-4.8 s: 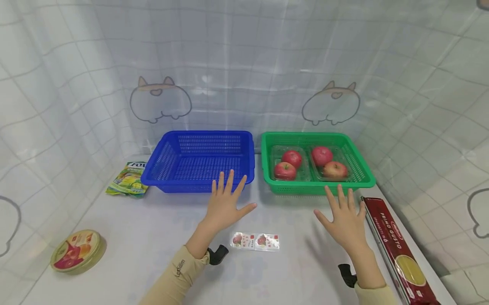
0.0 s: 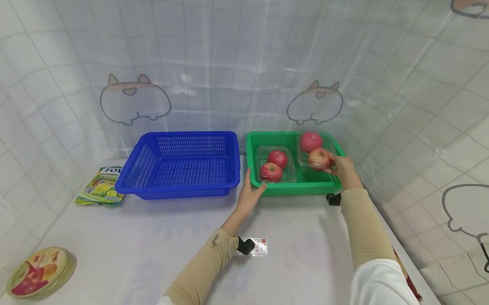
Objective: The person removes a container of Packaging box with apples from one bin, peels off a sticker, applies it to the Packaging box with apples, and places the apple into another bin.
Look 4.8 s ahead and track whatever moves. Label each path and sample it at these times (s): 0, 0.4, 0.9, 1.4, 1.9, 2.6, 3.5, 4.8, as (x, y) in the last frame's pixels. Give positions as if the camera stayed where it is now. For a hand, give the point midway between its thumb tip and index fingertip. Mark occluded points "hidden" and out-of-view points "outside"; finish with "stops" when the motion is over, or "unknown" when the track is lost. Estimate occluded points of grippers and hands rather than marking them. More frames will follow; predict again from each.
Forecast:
clear plastic box of two apples: (316, 151) (307, 144) (283, 148) (266, 152) (259, 156) (249, 162) (245, 177) (248, 220)
left hand: (250, 176) (254, 176) (256, 163) (243, 157) (231, 157) (213, 160) (206, 171) (210, 218)
right hand: (330, 154) (313, 151) (289, 155) (264, 164) (254, 167) (282, 155) (270, 177) (272, 219)

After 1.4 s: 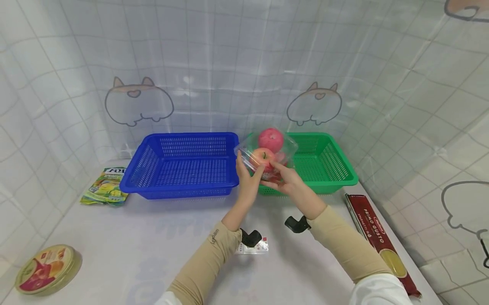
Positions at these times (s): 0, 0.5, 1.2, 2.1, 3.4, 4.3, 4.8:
clear plastic box of two apples: (267, 152) (260, 155) (250, 161) (246, 176) (249, 218) (246, 214) (246, 215)
left hand: (244, 156) (233, 157) (215, 160) (209, 171) (213, 216) (212, 210) unknown
right hand: (265, 163) (255, 166) (282, 155) (271, 176) (273, 217) (267, 215) (273, 219)

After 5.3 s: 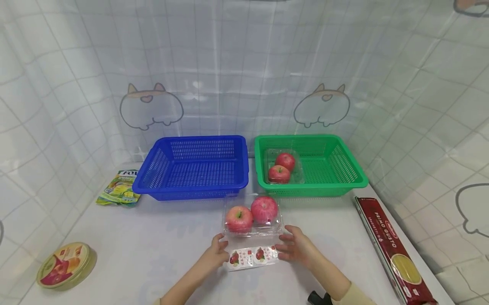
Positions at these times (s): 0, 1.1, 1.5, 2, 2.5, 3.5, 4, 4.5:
white fruit label sticker: (266, 254) (270, 266) (270, 267) (273, 239) (254, 202) (253, 204) (251, 208) (251, 209)
sticker backing strip with label: (253, 257) (258, 270) (258, 271) (253, 267) stops
left hand: (220, 246) (238, 272) (239, 271) (236, 268) (247, 215) (243, 204) (241, 203) (244, 208)
right hand: (280, 230) (271, 246) (264, 249) (273, 219) (264, 193) (252, 205) (248, 210) (249, 210)

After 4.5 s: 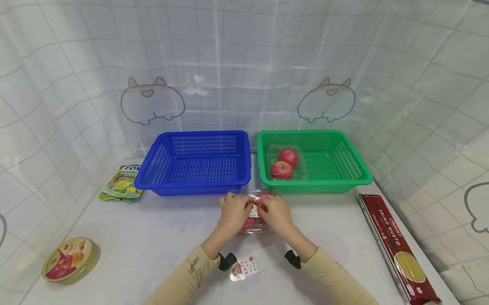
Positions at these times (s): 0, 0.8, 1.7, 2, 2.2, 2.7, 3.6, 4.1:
left hand: (247, 205) (243, 209) (226, 200) (227, 200) (226, 201) (218, 201) (215, 204) (230, 217)
right hand: (251, 207) (255, 209) (271, 202) (270, 202) (269, 202) (268, 204) (280, 178) (279, 170)

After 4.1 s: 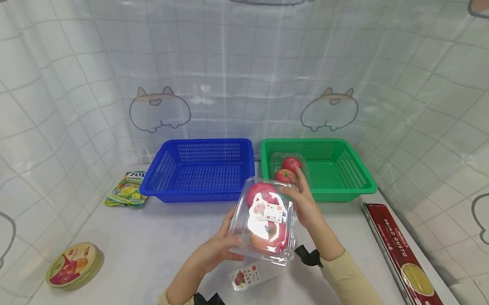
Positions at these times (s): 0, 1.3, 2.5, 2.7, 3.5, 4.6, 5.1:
clear plastic box of two apples: (264, 219) (237, 187) (230, 168) (228, 168) (227, 160) (223, 160) (223, 163)
white fruit label sticker: (267, 211) (240, 179) (231, 162) (229, 162) (228, 153) (225, 155) (223, 157)
left hand: (234, 223) (213, 199) (204, 180) (202, 178) (188, 179) (142, 188) (143, 188)
right hand: (283, 177) (257, 188) (245, 173) (243, 172) (240, 164) (234, 162) (233, 163)

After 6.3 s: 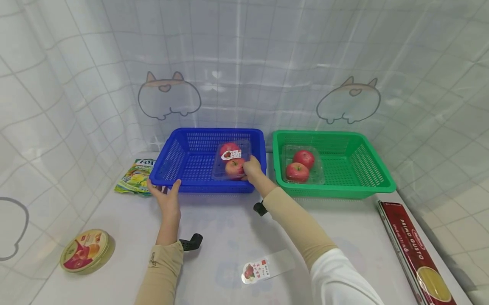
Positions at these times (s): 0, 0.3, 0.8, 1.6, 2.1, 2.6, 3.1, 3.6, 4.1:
right hand: (242, 160) (243, 161) (241, 160) (240, 150) (245, 144) (248, 147) (254, 151) (265, 152) (272, 158)

